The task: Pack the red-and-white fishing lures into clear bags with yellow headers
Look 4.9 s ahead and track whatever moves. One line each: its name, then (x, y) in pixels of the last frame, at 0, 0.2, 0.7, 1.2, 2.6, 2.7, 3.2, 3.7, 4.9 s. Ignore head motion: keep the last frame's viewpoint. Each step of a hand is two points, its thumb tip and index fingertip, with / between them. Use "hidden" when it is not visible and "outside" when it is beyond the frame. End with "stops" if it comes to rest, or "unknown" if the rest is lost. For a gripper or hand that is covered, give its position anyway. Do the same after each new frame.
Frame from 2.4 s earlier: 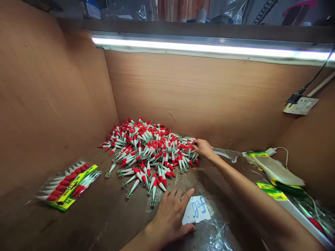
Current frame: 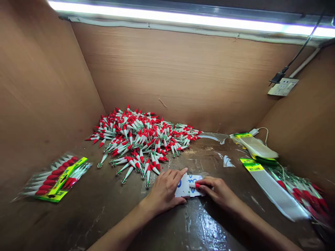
red-and-white fishing lure: (196, 185) (196, 189) (197, 198) stops
red-and-white fishing lure: hidden hidden (181, 147) (202, 155) hidden hidden (198, 194) stops
red-and-white fishing lure: hidden hidden hidden hidden (188, 129) (188, 130) (198, 127) (205, 144) (196, 183)
red-and-white fishing lure: hidden hidden hidden hidden hidden hidden hidden (210, 164) (229, 166)
red-and-white fishing lure: hidden hidden hidden hidden hidden hidden hidden (207, 157) (215, 161)
left hand: (185, 203)/(189, 169) (186, 205)/(189, 171) (187, 208)/(189, 173) (186, 207)/(188, 173) (190, 208)/(187, 170) (190, 209)/(187, 170) (190, 208)/(187, 171) (189, 207)/(188, 170) (183, 205)/(187, 169)
right hand: (199, 186)/(195, 187) (192, 193)/(190, 194) (184, 149)/(181, 149) (203, 155)/(202, 151) (187, 128)/(186, 127) (188, 128)/(188, 129) (200, 126)/(199, 127) (212, 143)/(210, 142) (197, 187)/(192, 186)

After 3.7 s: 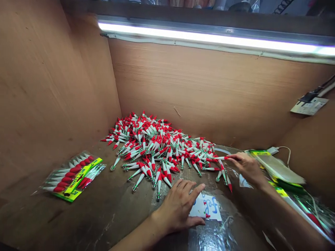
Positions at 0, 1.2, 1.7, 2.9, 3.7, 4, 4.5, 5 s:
folded white card with blue lettering: (202, 207) (204, 206) (207, 208) (208, 212) (209, 210) (209, 210) (209, 210) (211, 209)
red-and-white fishing lure: (221, 158) (210, 201) (213, 208) stops
red-and-white fishing lure: (228, 181) (253, 187) (249, 185) (215, 203) stops
red-and-white fishing lure: (222, 172) (233, 179) (233, 179) (232, 172) (221, 196) (219, 196) (213, 197) (217, 198)
left hand: (206, 230)/(205, 186) (199, 225)/(205, 184) (198, 226)/(207, 186) (201, 234)/(208, 188) (202, 228)/(207, 187) (202, 228)/(206, 187) (203, 228)/(209, 199) (205, 226)/(213, 206)
right hand: (231, 158)/(228, 157) (214, 206)/(208, 205) (250, 188)/(253, 189) (231, 173)/(231, 170) (228, 197)/(223, 192) (228, 198)/(223, 194) (218, 201)/(214, 199) (220, 199)/(220, 200)

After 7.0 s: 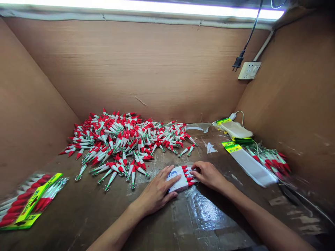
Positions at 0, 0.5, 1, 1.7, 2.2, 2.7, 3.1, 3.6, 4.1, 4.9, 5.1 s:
folded white card with blue lettering: (180, 178) (180, 178) (179, 180) (169, 186) (186, 179) (200, 182) (203, 196) (199, 200) (198, 203) (191, 200) (191, 200)
clear bag with yellow header: (249, 165) (249, 165) (218, 173) (154, 192) (152, 180) (161, 192) (163, 199) (160, 197) (160, 198) (161, 194) (161, 194)
left hand: (174, 194)/(181, 176) (175, 193)/(183, 178) (175, 194)/(177, 172) (161, 173)/(162, 177) (148, 164)/(156, 163) (161, 179)/(163, 180) (167, 188)/(173, 183) (192, 226)/(185, 203) (182, 207)/(186, 210) (180, 232)/(172, 200) (183, 240)/(176, 204)
right hand: (193, 171)/(192, 171) (200, 165)/(199, 164) unknown

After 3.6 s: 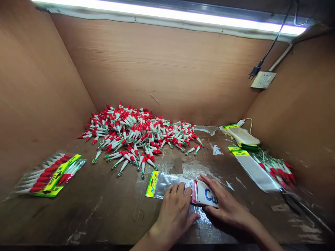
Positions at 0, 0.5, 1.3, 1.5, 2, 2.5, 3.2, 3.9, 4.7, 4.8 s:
folded white card with blue lettering: (204, 194) (203, 196) (197, 192) (197, 193) (194, 193) (200, 195) (162, 155) (174, 166) (175, 161) (175, 161)
clear bag with yellow header: (169, 186) (169, 186) (170, 183) (169, 183) (169, 185) (168, 185) (169, 182) (159, 206) (167, 204) (166, 202)
left hand: (196, 215)/(191, 195) (188, 197)/(192, 201) (185, 219)/(180, 189) (187, 226)/(182, 194) (187, 230)/(182, 196) (201, 216)/(200, 179) (172, 169)/(174, 155) (158, 172)/(186, 170) (184, 188)/(185, 157) (185, 187)/(185, 158)
right hand: (210, 206)/(202, 176) (210, 209)/(201, 179) (201, 206)/(195, 181) (202, 205)/(196, 181) (199, 207)/(192, 182) (201, 210)/(196, 187) (213, 187)/(216, 170) (180, 159)/(178, 158) (168, 161)/(180, 136) (168, 161)/(178, 137)

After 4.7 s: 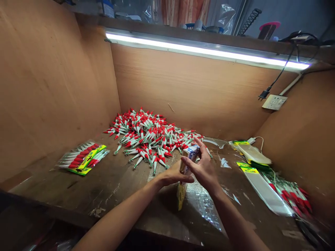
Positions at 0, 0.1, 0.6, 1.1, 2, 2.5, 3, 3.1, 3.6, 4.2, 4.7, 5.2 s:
folded white card with blue lettering: (189, 158) (189, 158) (183, 154) (190, 143) (190, 150) (187, 152) (193, 149) (196, 143) (220, 173) (227, 166) stops
clear bag with yellow header: (183, 187) (182, 186) (174, 180) (183, 165) (182, 176) (181, 178) (182, 181) (183, 179) (184, 179) (188, 176) (190, 176) (187, 175)
left hand: (195, 182)/(197, 159) (195, 182)/(196, 159) (188, 174)/(193, 163) (187, 167)/(191, 153) (191, 172)/(192, 166) (191, 172)/(192, 163) (192, 175)/(193, 174) (192, 175)/(194, 169) (192, 173)/(194, 163) (194, 170)/(193, 169) (194, 170)/(193, 171) (193, 169)/(190, 170)
right hand: (185, 155)/(195, 138) (184, 156)/(194, 139) (187, 155)/(182, 138) (192, 142)/(191, 128) (191, 144)/(188, 136) (197, 140)/(188, 128) (203, 140)/(188, 135) (212, 131)/(196, 128) (211, 152)/(211, 145) (198, 156)/(197, 159) (201, 155)/(200, 157) (201, 156)/(200, 154)

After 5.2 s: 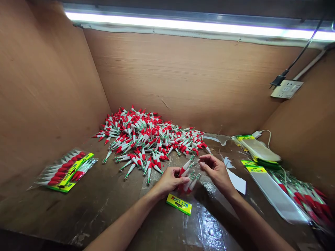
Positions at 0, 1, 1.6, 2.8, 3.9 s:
left hand: (191, 180)/(188, 179) (190, 178)/(192, 177) (190, 177)/(190, 171) (190, 183)/(189, 172) (191, 181)/(188, 179)
right hand: (200, 163)/(200, 160) (202, 167)/(193, 163) (196, 169)/(195, 170) (193, 173)/(193, 175) (196, 174)/(195, 176)

